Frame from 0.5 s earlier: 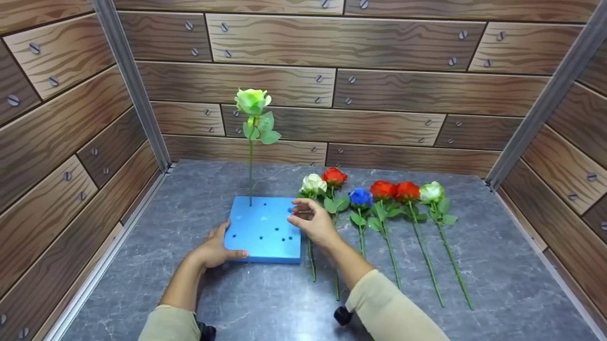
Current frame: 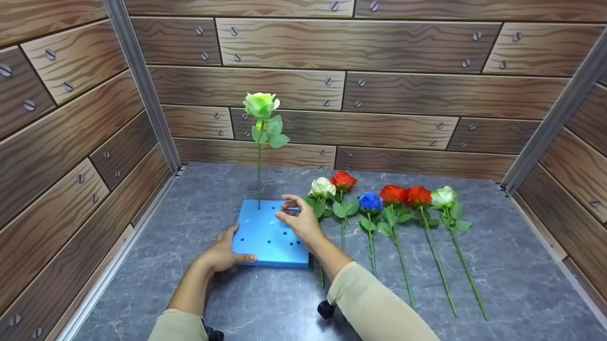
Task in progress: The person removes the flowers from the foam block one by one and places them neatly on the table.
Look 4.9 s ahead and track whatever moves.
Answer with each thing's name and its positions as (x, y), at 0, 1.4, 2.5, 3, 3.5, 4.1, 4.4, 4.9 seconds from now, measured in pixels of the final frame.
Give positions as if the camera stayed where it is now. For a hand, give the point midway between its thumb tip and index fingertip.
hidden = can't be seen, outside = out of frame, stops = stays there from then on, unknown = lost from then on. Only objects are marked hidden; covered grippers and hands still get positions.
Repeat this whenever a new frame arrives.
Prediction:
light green artificial rose: (260, 152) (260, 152) (265, 157) (266, 154) (302, 148) (309, 149) (301, 149) (303, 158)
right hand: (288, 209) (268, 202) (267, 202) (267, 201) (279, 195) (285, 192) (287, 197) (297, 211)

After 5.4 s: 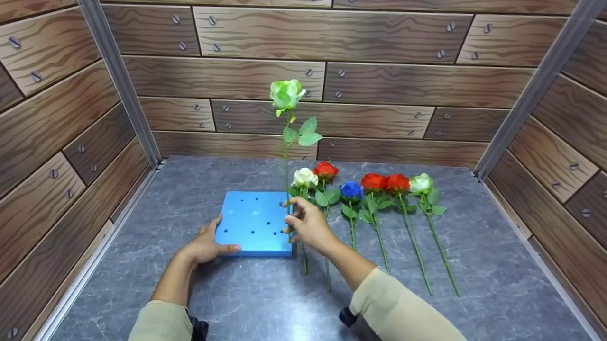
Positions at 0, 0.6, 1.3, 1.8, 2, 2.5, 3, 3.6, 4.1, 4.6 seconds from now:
light green artificial rose: (286, 157) (322, 169) (362, 194) (381, 198) (391, 201) (418, 205) (435, 213) (461, 221) (467, 229) (464, 231)
right hand: (293, 215) (333, 225) (377, 239) (399, 247) (406, 248) (429, 252) (444, 257) (468, 264) (473, 267) (483, 265)

